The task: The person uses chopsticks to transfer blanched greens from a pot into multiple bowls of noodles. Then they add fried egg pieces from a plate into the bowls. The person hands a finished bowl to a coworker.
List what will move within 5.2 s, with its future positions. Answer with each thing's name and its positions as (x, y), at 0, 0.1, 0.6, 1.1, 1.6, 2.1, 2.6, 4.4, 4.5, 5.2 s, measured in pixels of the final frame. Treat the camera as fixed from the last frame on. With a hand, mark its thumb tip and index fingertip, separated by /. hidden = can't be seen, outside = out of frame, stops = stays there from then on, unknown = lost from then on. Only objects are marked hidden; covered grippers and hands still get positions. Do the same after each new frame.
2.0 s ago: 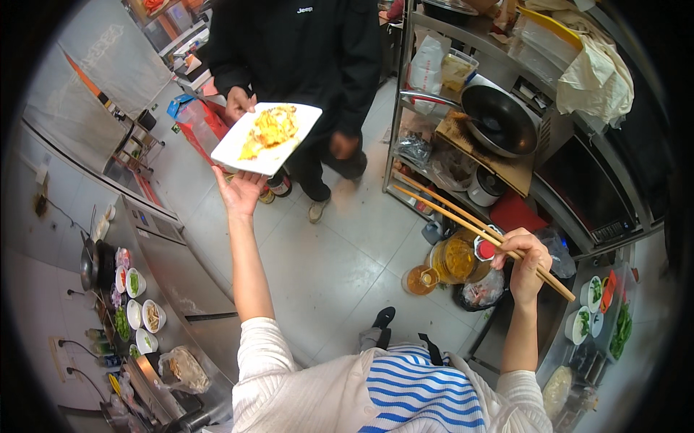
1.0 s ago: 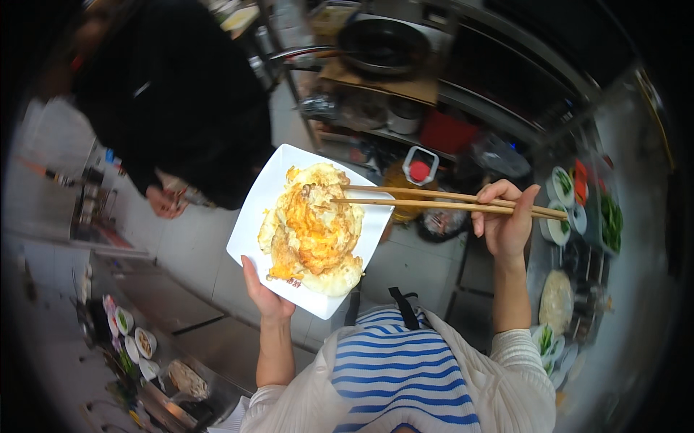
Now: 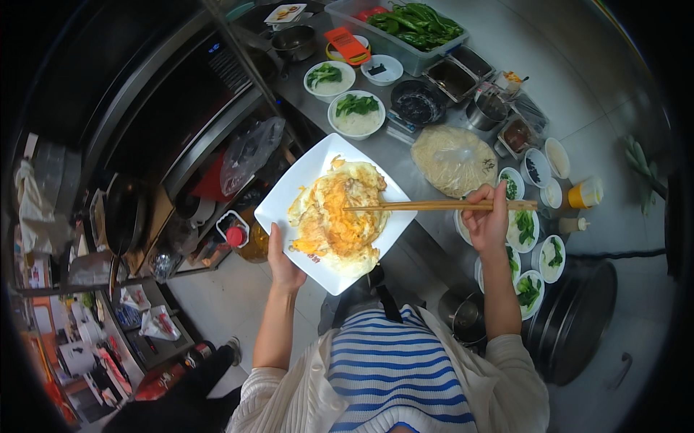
white square plate: (335, 213) (336, 200) (317, 152) (303, 124) (294, 130) (291, 135) (301, 127) (293, 169) (292, 169) (306, 144)
pair of long wooden chopsticks: (439, 206) (434, 201) (386, 150) (376, 94) (365, 83) (370, 71) (389, 91) (397, 102) (396, 98) (407, 119)
fried egg: (347, 220) (348, 206) (324, 152) (323, 98) (326, 90) (323, 81) stops
fried egg: hidden hidden hidden hidden (305, 126) (301, 131) (313, 121) (341, 117) stops
fried egg: hidden hidden hidden hidden (293, 141) (287, 150) (298, 145) (289, 181) (289, 181) (300, 157)
fried egg: hidden hidden hidden hidden hidden hidden hidden (308, 159) (307, 159) (321, 130)
fried egg: hidden hidden hidden hidden hidden hidden hidden (308, 189) (308, 189) (321, 166)
fried egg: hidden hidden hidden hidden hidden hidden hidden (280, 158) (280, 158) (291, 128)
left hand: (273, 225)/(300, 209) (277, 208)/(303, 196) (272, 154)/(293, 151) (266, 124)/(284, 123) (260, 130)/(276, 130) (252, 141)/(269, 137) (255, 138)/(274, 133) (257, 175)/(272, 171) (256, 175)/(271, 171) (259, 149)/(279, 142)
right hand: (505, 183)/(475, 201) (497, 182)/(467, 196) (433, 138)/(415, 149) (407, 87)/(392, 97) (389, 76)/(375, 84) (390, 62)/(379, 71) (452, 73)/(412, 87) (422, 86)/(411, 99) (417, 80)/(406, 95) (462, 102)/(425, 120)

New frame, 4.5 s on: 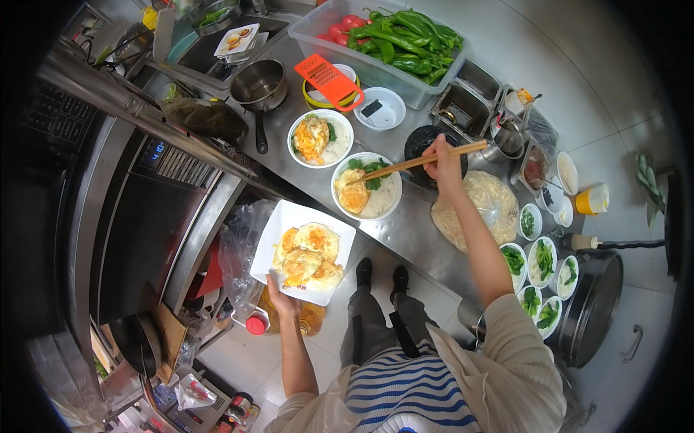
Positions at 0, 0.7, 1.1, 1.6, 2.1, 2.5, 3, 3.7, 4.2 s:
white square plate: (303, 252) (318, 236) (369, 218) (448, 222) (479, 238) (475, 242) (479, 240) (474, 237) (482, 238)
pair of long wooden chopsticks: (418, 162) (459, 231) (499, 260) (529, 295) (520, 297) (527, 297) (549, 302) (569, 305) (564, 308)
fried egg: (301, 265) (314, 250) (353, 229) (419, 230) (484, 247) (504, 247) (544, 258) (557, 263) (556, 260)
fried egg: (318, 239) (335, 220) (388, 208) (461, 216) (491, 233) (492, 234) (480, 236) (474, 229) (489, 234)
fried egg: (327, 275) (346, 267) (386, 257) (452, 266) (479, 277) (475, 271) (475, 265) (473, 261) (483, 269)
fried egg: (286, 245) (297, 224) (352, 200) (437, 200) (474, 217) (470, 225) (476, 224) (470, 219) (476, 221)
left hand: (265, 275)/(279, 260) (268, 265)/(286, 243) (313, 229)/(333, 214) (397, 222)/(413, 210) (442, 235)/(454, 225) (445, 235)/(453, 228) (454, 234)/(457, 226) (446, 233)/(450, 223) (448, 237)/(457, 226)
right hand: (442, 137)/(429, 155) (527, 215)/(476, 226) (559, 265)/(518, 262) (574, 307)/(544, 301) (551, 308)/(532, 308) (553, 313)/(540, 311) (564, 318)/(555, 314) (581, 306)/(569, 305) (594, 326)/(567, 313)

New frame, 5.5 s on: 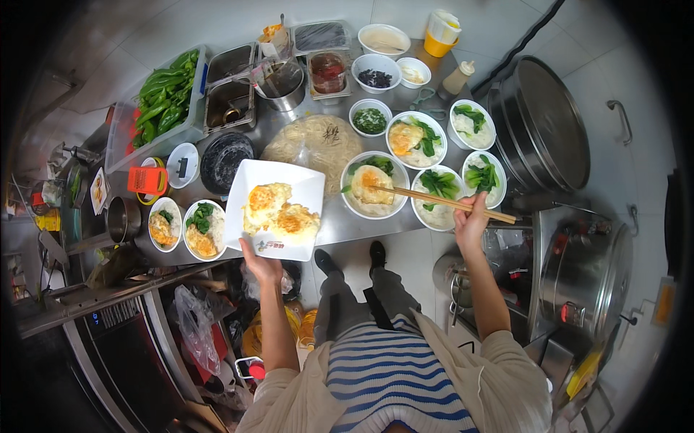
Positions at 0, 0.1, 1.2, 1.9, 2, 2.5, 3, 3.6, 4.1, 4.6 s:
white square plate: (274, 210) (272, 210) (264, 208) (291, 204) (297, 201) (300, 192) (307, 186) (332, 194) (331, 179) (311, 174)
pair of long wooden chopsticks: (441, 201) (441, 202) (436, 231) (445, 222) (443, 233) (448, 242) (429, 238) (449, 230) (486, 233) (492, 248)
fried egg: (295, 222) (294, 223) (285, 221) (314, 219) (321, 217) (327, 207) (335, 202) (377, 199) (439, 195) (446, 197)
fried egg: (265, 204) (262, 205) (252, 200) (282, 192) (288, 190) (289, 183) (294, 176) (316, 186) (309, 173) (284, 169)
left hand: (239, 238)/(250, 220) (238, 239)/(249, 222) (226, 241)/(236, 221) (246, 234)/(261, 213) (250, 232)/(266, 210) (258, 229)/(271, 205) (267, 225)/(277, 201) (291, 221)/(303, 202) (294, 202)/(302, 185) (272, 204)/(280, 185)
right hand: (485, 192)/(468, 202) (482, 196)/(465, 205) (454, 230)/(443, 232) (518, 228)/(467, 225) (521, 230)/(463, 232) (522, 239)/(468, 241) (489, 236)/(447, 239) (496, 229)/(475, 236) (518, 237)/(502, 239) (514, 248)/(494, 250)

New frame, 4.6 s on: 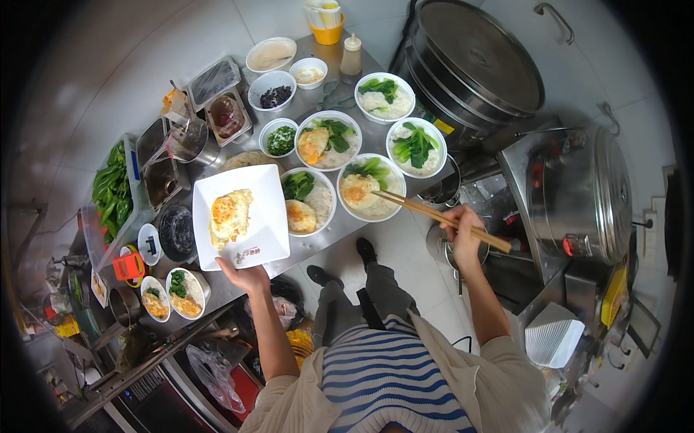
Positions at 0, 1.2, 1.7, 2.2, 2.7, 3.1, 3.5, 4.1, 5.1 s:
white square plate: (241, 216) (305, 202) (334, 199) (345, 190) (330, 182) (317, 185) (313, 187) (277, 245) outside
pair of long wooden chopsticks: (441, 219) (400, 213) (395, 205) (439, 194) (467, 170) (475, 141) (485, 150) (449, 163) outside
fried egg: (359, 191) (358, 209) (358, 209) (358, 209) (358, 209) (358, 209) (358, 209) (358, 209) hidden
fried egg: (229, 215) (291, 194) (310, 186) (371, 164) (407, 151) (414, 150) (418, 151) (418, 151) hidden
left hand: (215, 258)/(220, 237) (259, 237)/(274, 214) (283, 224)/(298, 205) (304, 202)/(318, 192) (293, 195)/(302, 184) (277, 203)/(288, 188) (270, 209)/(282, 193) (249, 300)/(253, 272) outside
right hand: (466, 210)/(447, 220) (468, 208)/(424, 213) (445, 203)/(421, 210) (479, 198)/(461, 202) (498, 168)/(484, 173) (502, 126)/(488, 138) (505, 140)/(491, 150) (476, 158)/(460, 163) outside

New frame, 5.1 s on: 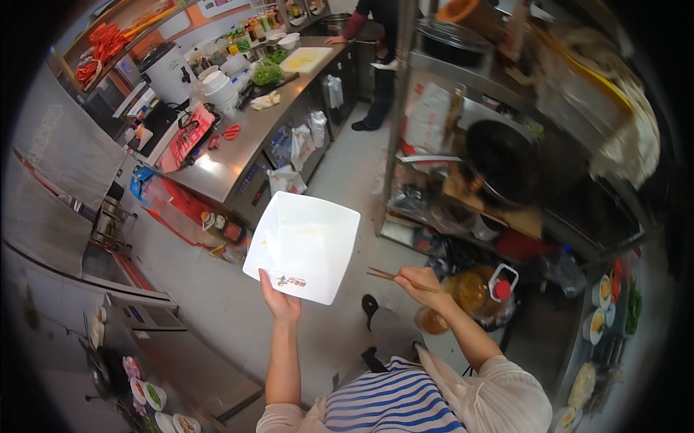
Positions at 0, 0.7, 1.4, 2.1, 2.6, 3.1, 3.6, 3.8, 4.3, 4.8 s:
white square plate: (301, 247) (276, 90) (307, 55) (316, 54) (315, 57) (314, 54) (318, 42) (318, 42) hidden hidden
pair of long wooden chopsticks: (401, 280) (324, 104) (372, 64) (370, 56) (368, 54) (367, 54) (378, 59) (382, 68) hidden hidden
left hand: (260, 270)/(275, 251) (250, 92)/(261, 89) (290, 55)/(297, 55) (302, 53)/(307, 54) (301, 57)/(306, 58) (304, 56)/(302, 59) (359, 51)/(361, 52) (367, 62)/(368, 63) (372, 119)/(370, 122) (370, 195)/(369, 194)
right hand: (399, 277)/(406, 279) (320, 101)/(327, 105) (370, 62)/(375, 65) (368, 55)/(372, 57) (366, 53)/(370, 55) (365, 53)/(369, 55) (374, 57)/(377, 61) (379, 64)/(382, 70) (361, 122)/(355, 133) (298, 220)/(289, 228)

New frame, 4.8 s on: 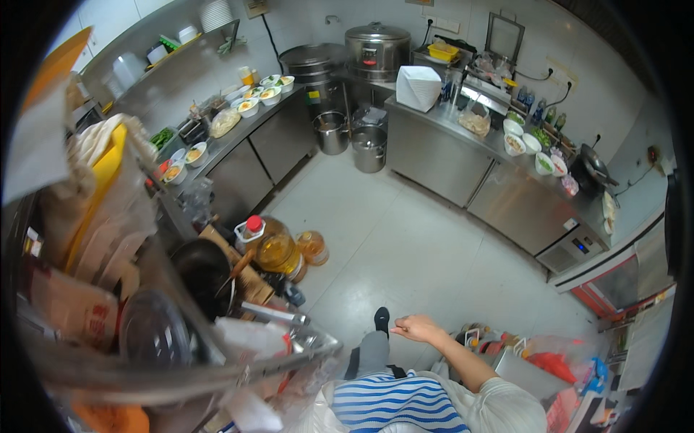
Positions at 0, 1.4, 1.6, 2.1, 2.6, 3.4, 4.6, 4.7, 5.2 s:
pair of long wooden chopsticks: hidden (333, 107) (323, 102) (310, 92) (290, 75) (282, 72) (277, 72) (277, 72) (285, 69)
left hand: (310, 370)/(310, 374) (304, 183)/(305, 190) (297, 140)/(304, 144) (304, 97)/(307, 99) (290, 77)/(293, 79) (284, 74)/(287, 76) stops
right hand: (392, 331)/(402, 329) (329, 109)/(331, 109) (316, 106)/(318, 106) (305, 98)/(305, 98) (349, 73)/(351, 71) (359, 81)/(360, 80) (354, 79)/(356, 79) (338, 75)/(340, 74) (288, 74)/(280, 75)

